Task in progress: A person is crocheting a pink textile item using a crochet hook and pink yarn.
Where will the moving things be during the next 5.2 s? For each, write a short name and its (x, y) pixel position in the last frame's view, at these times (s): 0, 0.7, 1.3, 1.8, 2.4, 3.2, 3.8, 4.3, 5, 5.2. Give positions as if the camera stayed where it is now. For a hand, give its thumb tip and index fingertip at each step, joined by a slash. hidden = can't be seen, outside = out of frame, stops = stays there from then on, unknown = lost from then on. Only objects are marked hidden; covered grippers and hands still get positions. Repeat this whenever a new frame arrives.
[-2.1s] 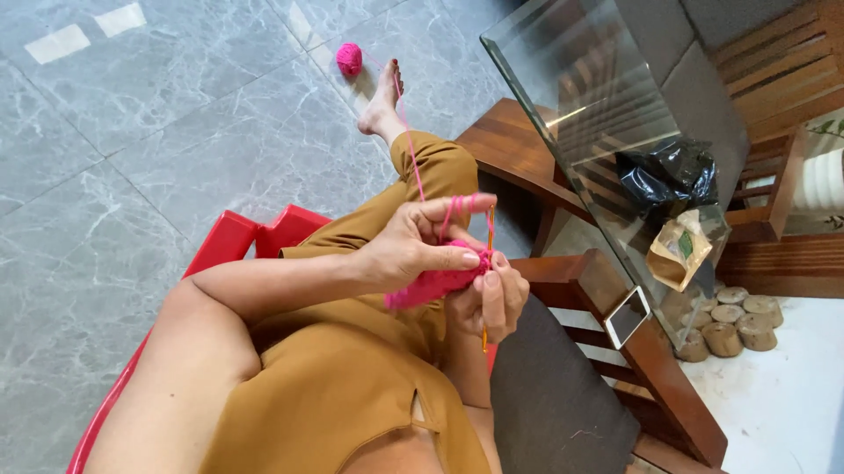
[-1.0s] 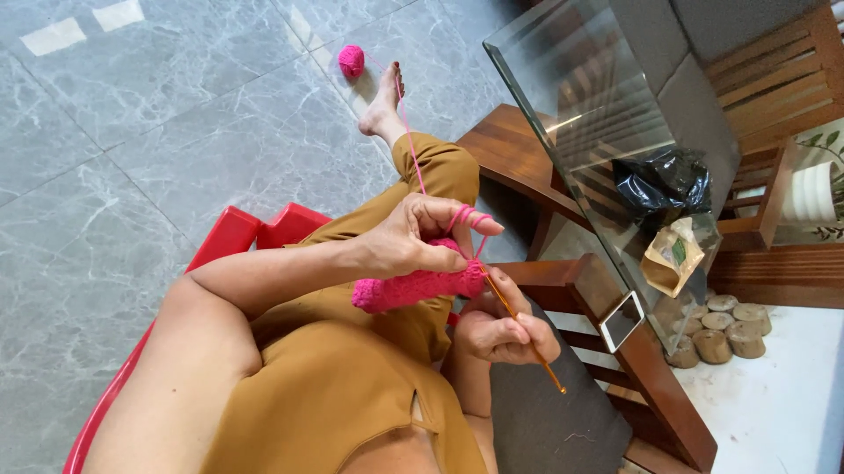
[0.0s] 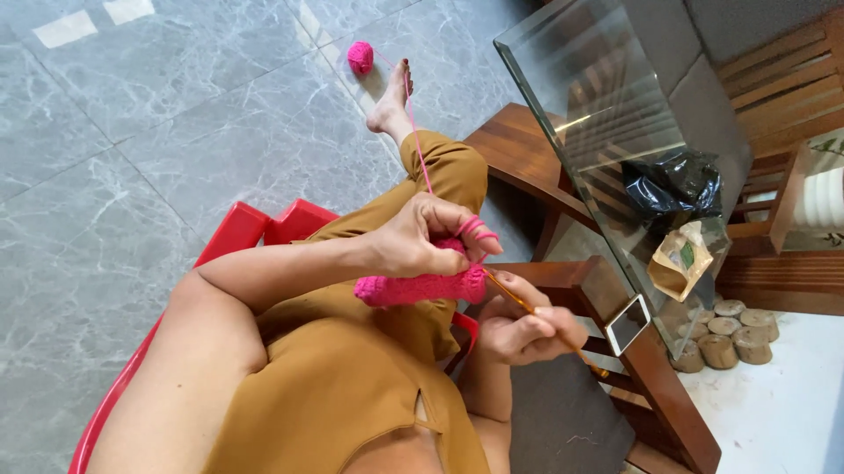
orange crochet hook: (542, 320) (507, 339) (551, 287) (551, 302) (542, 315) (515, 275) (501, 286) (490, 280) (529, 298) (531, 314)
left hand: (470, 267)/(497, 244) (472, 258)/(495, 238) (472, 269)/(489, 253) (479, 259)/(495, 238) (480, 263)/(497, 246) (483, 268)/(501, 227) (488, 267)/(501, 173) (482, 258)/(488, 172) (479, 256)/(500, 172) (480, 258)/(505, 175)
right hand: (555, 341)/(547, 320) (486, 341)/(504, 326) (564, 295)/(556, 289) (567, 314)/(554, 298) (555, 334)/(547, 315) (528, 290)/(524, 282) (498, 288)/(508, 290) (475, 260)/(485, 266) (535, 310)/(533, 302) (537, 325)/(536, 315)

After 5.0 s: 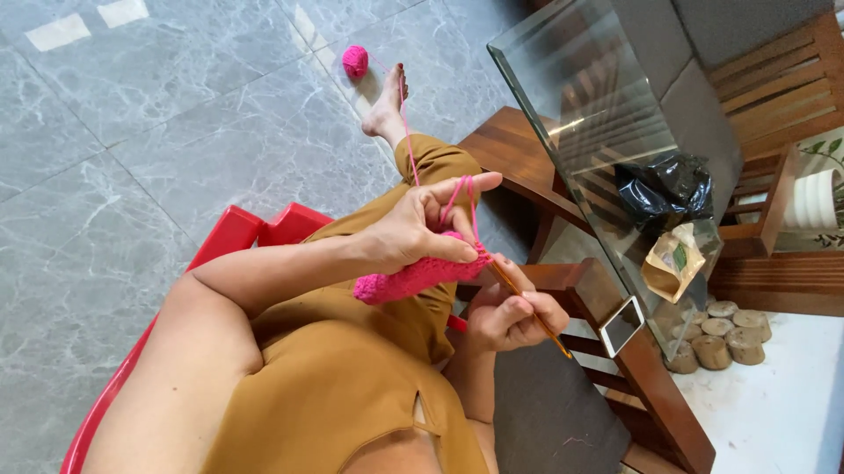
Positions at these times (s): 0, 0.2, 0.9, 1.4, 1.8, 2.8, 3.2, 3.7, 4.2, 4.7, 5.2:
orange crochet hook: (525, 300) (527, 316) (539, 323) (543, 275) (525, 257) (530, 263) (549, 270) (540, 297) (502, 287) (541, 296) (514, 278)
pink crocheted piece: (422, 274) (421, 274) (405, 279) (407, 279) (434, 285) (441, 279) (446, 271) (465, 262) (433, 277) (442, 282) (434, 288)
left hand: (475, 259)/(496, 174) (476, 260)/(501, 177) (472, 283)/(513, 217) (476, 276)/(513, 230) (474, 275)/(505, 189) (485, 245)/(499, 197) (480, 253)/(502, 201) (482, 241)/(498, 217) (477, 252)/(497, 208) (480, 255)/(504, 227) (480, 272)/(508, 220)
right hand: (531, 312)/(530, 304) (534, 327)/(532, 317) (535, 324)/(545, 315) (558, 276)/(551, 268) (538, 258)/(530, 259) (552, 275)/(541, 265) (570, 278)/(559, 270) (545, 286)/(535, 288) (501, 292)/(505, 290) (565, 301)/(554, 295) (522, 287)/(525, 282)

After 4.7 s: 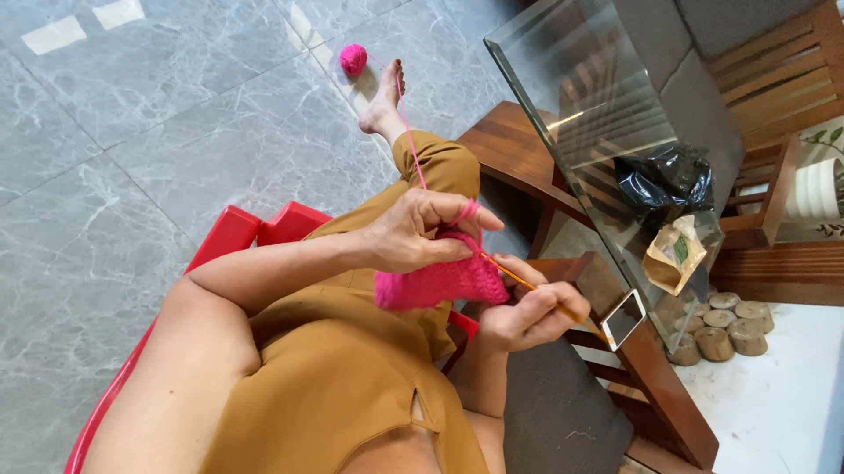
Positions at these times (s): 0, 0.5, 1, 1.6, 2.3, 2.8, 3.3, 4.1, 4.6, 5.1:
orange crochet hook: (538, 292) (511, 275) (494, 279) (534, 307) (548, 287) (541, 280) (548, 296) (544, 295) (527, 284) (493, 285)
pink crocheted piece: (438, 280) (431, 286) (453, 269) (438, 272) (429, 291) (431, 287) stops
left hand: (475, 253)/(499, 223) (476, 270)/(503, 216) (485, 254)/(494, 193) (473, 252)/(489, 221) (474, 261)/(483, 240) (477, 258)/(504, 180) (474, 258)/(502, 177) (465, 251)/(494, 217) (482, 262)/(503, 187) (485, 274)/(495, 182)
right hand: (562, 297)/(551, 291) (519, 284)/(522, 278) (487, 273)/(495, 277) (545, 313)/(540, 300) (562, 286)/(552, 281) (559, 284)/(553, 280) (560, 296)/(554, 292) (561, 296)/(551, 291) (544, 291)/(539, 286) (487, 280)/(485, 285)

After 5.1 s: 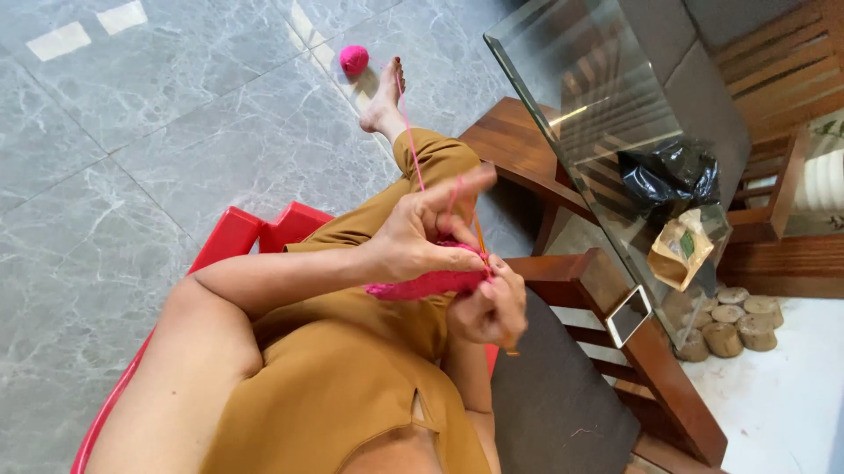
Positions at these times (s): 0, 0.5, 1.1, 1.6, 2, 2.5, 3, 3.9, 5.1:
orange crochet hook: (494, 283) (491, 283) (539, 297) (536, 317) (540, 312) (531, 282) (507, 277) (529, 315) (522, 267)
left hand: (486, 271)/(495, 178) (484, 261)/(482, 161) (479, 274)/(495, 175) (473, 261)/(498, 181) (457, 271)/(497, 220) (480, 277)/(509, 206) (482, 268)/(501, 202) (474, 257)/(498, 192) (495, 272)/(509, 238)
right hand: (489, 278)/(487, 283) (481, 273)/(491, 278) (554, 311)/(547, 297) (542, 332)/(540, 314) (554, 326)/(550, 310) (548, 289)/(535, 279) (518, 291)/(519, 287) (539, 333)/(535, 315) (539, 269)/(522, 265)

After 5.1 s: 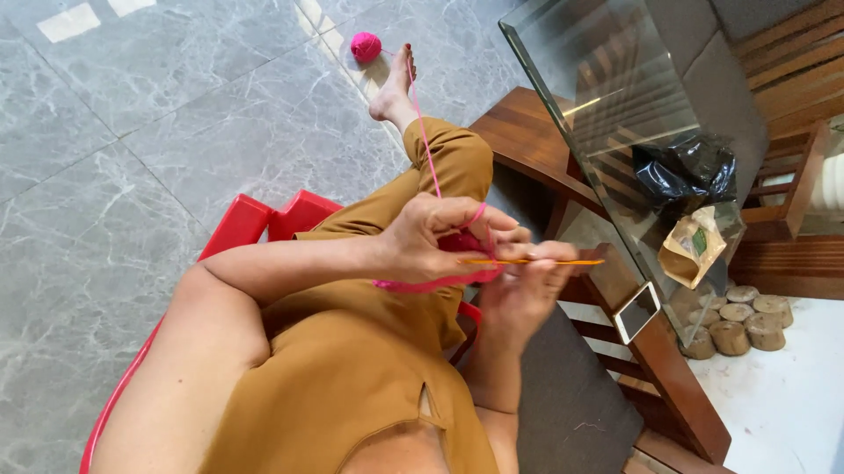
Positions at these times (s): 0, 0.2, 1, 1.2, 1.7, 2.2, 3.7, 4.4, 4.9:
orange crochet hook: (533, 262) (533, 256) (589, 279) (586, 273) (586, 272) (596, 269) (608, 312) (589, 309) (609, 310)
pink crocheted piece: (442, 274) (436, 270) (496, 317) (483, 307) (500, 281) (486, 297) (520, 292) (510, 291) (511, 301)
left hand: (505, 267)/(521, 232) (495, 254)/(509, 194) (509, 326)/(555, 226) (538, 294)/(565, 183) (558, 274)/(576, 193) (541, 296)/(574, 216) (565, 261)/(574, 245) (559, 269)/(580, 201) (551, 279)/(586, 239)
right hand: (550, 264)/(533, 260) (553, 269)/(545, 261) (623, 282)/(594, 273) (613, 282)/(596, 275) (591, 283)/(599, 280) (623, 277)/(607, 266) (616, 302)/(604, 301) (596, 320)/(591, 298) (630, 325)/(617, 306)

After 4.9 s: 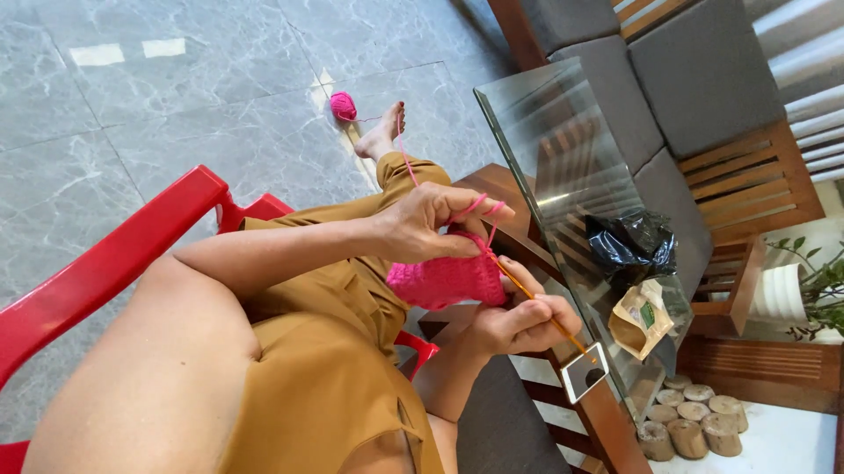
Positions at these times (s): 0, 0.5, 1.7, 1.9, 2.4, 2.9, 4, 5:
orange crochet hook: (539, 304) (533, 281) (537, 310) (535, 321) (533, 322) (551, 299) (547, 290) (511, 269)
pink crocheted piece: (446, 279) (435, 279) (441, 278) (443, 274) (433, 285) (425, 288) (415, 277) (434, 278)
left hand: (482, 251)/(515, 213) (487, 251)/(514, 205) (510, 264)/(536, 199) (505, 261)/(531, 200) (491, 251)/(525, 216) (479, 266)/(516, 247) (468, 264)/(510, 252) (507, 245)/(522, 182)
right hand: (557, 317)/(547, 303) (548, 293)/(542, 284) (546, 325)/(552, 306) (544, 338)/(548, 314) (543, 336)/(544, 318) (566, 307)/(555, 296) (562, 299)/(551, 289) (509, 263)/(519, 265)

